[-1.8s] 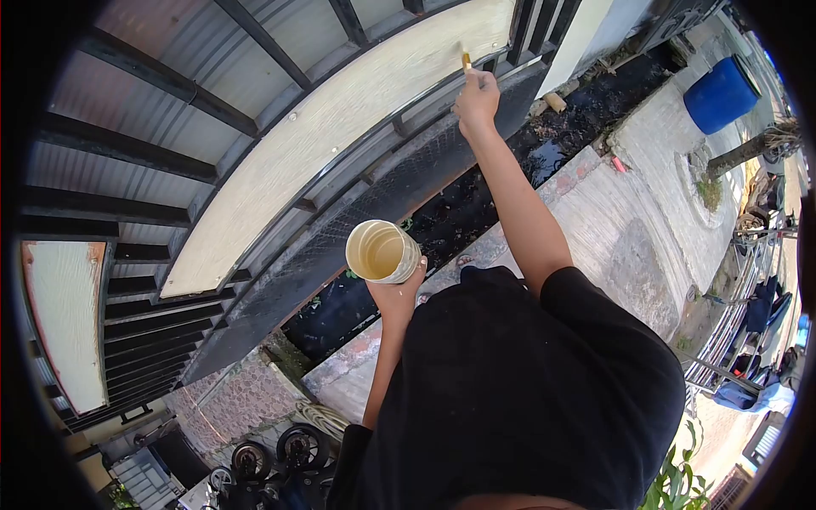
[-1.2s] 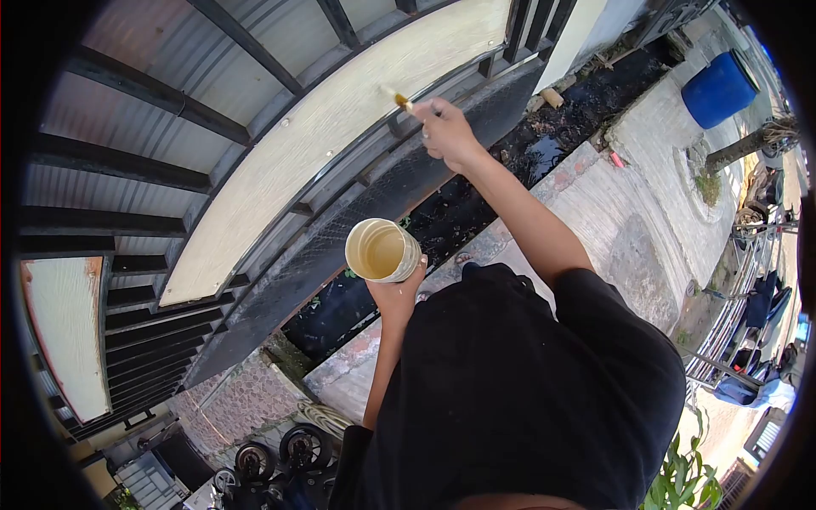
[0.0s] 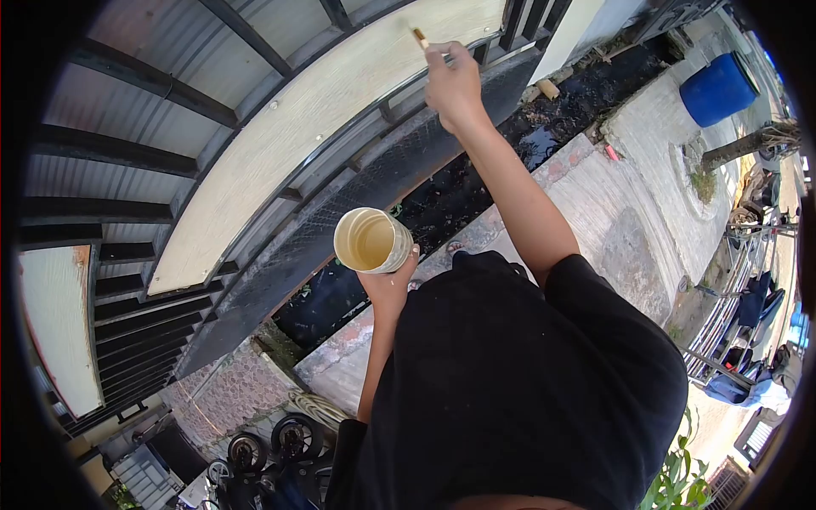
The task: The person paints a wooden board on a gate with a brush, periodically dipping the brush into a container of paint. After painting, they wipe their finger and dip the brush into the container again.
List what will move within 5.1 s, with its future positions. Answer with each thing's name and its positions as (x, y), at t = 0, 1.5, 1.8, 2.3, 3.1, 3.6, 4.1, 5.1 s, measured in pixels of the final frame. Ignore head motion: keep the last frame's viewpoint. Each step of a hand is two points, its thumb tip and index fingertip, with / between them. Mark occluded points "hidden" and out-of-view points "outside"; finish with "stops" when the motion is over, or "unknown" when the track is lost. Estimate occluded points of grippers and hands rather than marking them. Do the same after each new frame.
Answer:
plastic paint cup: (372, 241) (369, 252) (369, 255) (362, 257) (357, 263) (369, 255) stops
paintbrush with red-tipped handle: (425, 45) (366, 63) (446, 33) (361, 84) (453, 57) (335, 145) (329, 175) (435, 56)
left hand: (413, 247)/(389, 231) (410, 261)/(388, 245) (408, 263)/(388, 249) (401, 263)/(379, 249) (396, 266)/(373, 252) (409, 262)/(385, 247) (404, 260)/(380, 244) (409, 267)/(380, 249)
right hand: (426, 53)/(422, 59) (370, 73)/(369, 74) (441, 41)/(435, 45) (362, 92)/(364, 98) (443, 63)/(443, 66) (345, 147)/(351, 142) (334, 178)/(337, 171) (435, 62)/(435, 66)

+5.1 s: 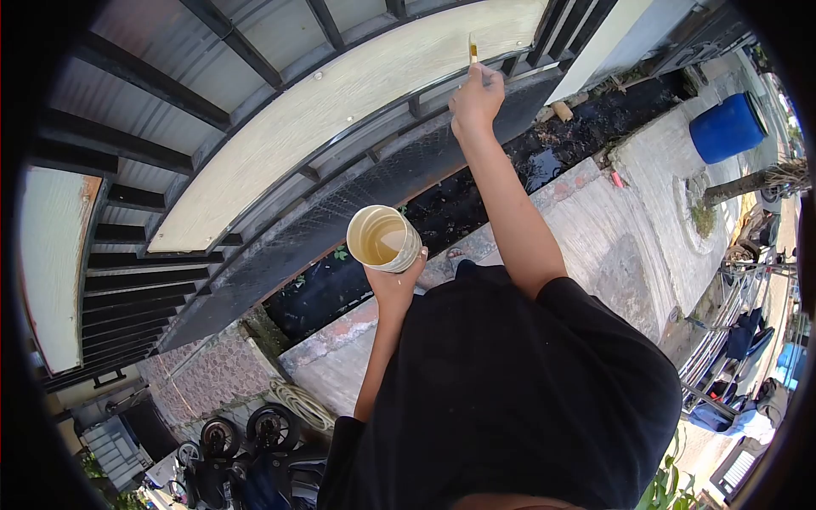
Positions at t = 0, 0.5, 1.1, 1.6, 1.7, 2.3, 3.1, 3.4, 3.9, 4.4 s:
plastic paint cup: (384, 238) (397, 234) (390, 242) (383, 249) (381, 246) (375, 247) (395, 233) (399, 238) (377, 262) (368, 314)
paintbrush with red-tipped handle: (474, 59) (417, 73) (479, 39) (500, 31) (479, 34) (438, 44) (430, 98) (486, 59) (388, 180) (360, 230)
left hand: (425, 252)/(399, 232) (435, 247)/(412, 229) (431, 255)/(406, 236) (422, 257)/(398, 238) (420, 255)/(396, 238) (417, 257)/(392, 239) (438, 246)/(410, 225) (438, 246)/(415, 230) (417, 262)/(392, 252) (399, 303)/(360, 308)
right hand: (474, 64)/(473, 68) (423, 74)/(426, 73) (464, 48)/(464, 49) (497, 37)/(497, 36) (478, 41)/(477, 43) (439, 54)/(438, 55) (442, 98)/(439, 97) (485, 66)/(484, 68) (396, 179)/(393, 186) (371, 223)/(373, 245)

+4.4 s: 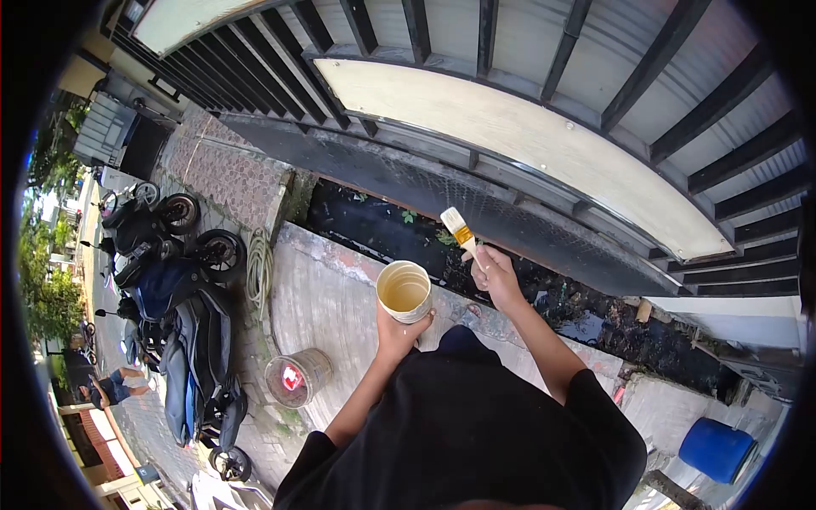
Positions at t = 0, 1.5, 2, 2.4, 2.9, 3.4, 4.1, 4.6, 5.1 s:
plastic paint cup: (404, 292) (257, 305) (260, 227) (251, 204) (208, 226) (217, 230) (268, 210) (268, 201) (245, 178)
paintbrush with red-tipped handle: (468, 241) (267, 300) (278, 206) (270, 184) (213, 220) (223, 230) (288, 209) (288, 200) (261, 173)
left hand: (431, 311)/(404, 283) (278, 339)/(259, 296) (265, 267)/(258, 220) (235, 233)/(241, 191) (89, 250)/(87, 256) (68, 284)/(63, 295) (74, 274)/(60, 285) (71, 260)/(54, 284) (222, 174)/(241, 145)
right hand: (480, 246)/(463, 258) (252, 350)/(264, 294) (244, 259)/(274, 208) (231, 234)/(266, 186) (191, 238)/(220, 215) (201, 240)/(229, 223) (242, 229)/(287, 201) (240, 221)/(288, 193) (223, 198)/(261, 169)

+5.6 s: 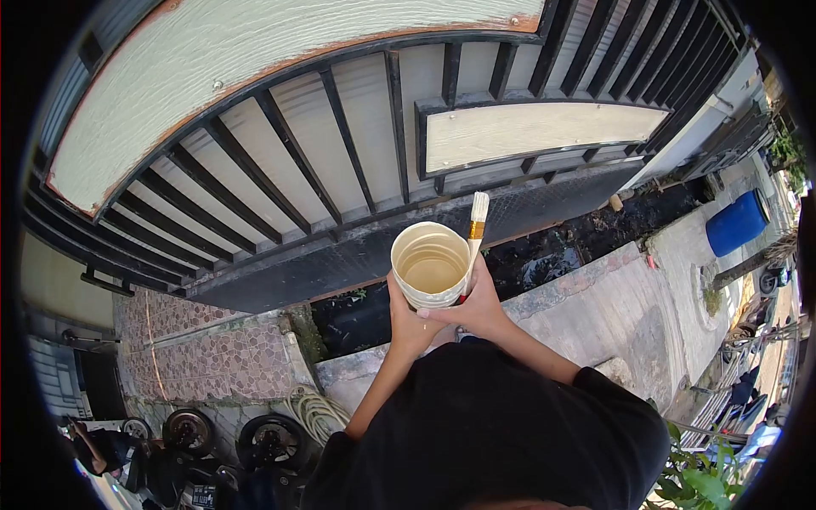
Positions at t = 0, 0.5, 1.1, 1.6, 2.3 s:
plastic paint cup: (431, 266) (422, 276) (388, 280) (400, 300) (387, 303)
paintbrush with red-tipped handle: (474, 244) (481, 250) (475, 216) (501, 251) (397, 301)
left hand: (459, 307)/(408, 262) (458, 309)/(438, 273) (426, 308)/(385, 270) (405, 298)/(360, 268) (409, 297)/(353, 258)
right hand: (420, 312)/(447, 249) (434, 321)/(454, 257) (492, 227)/(486, 222) (545, 235)/(547, 222) (422, 315)/(413, 294)

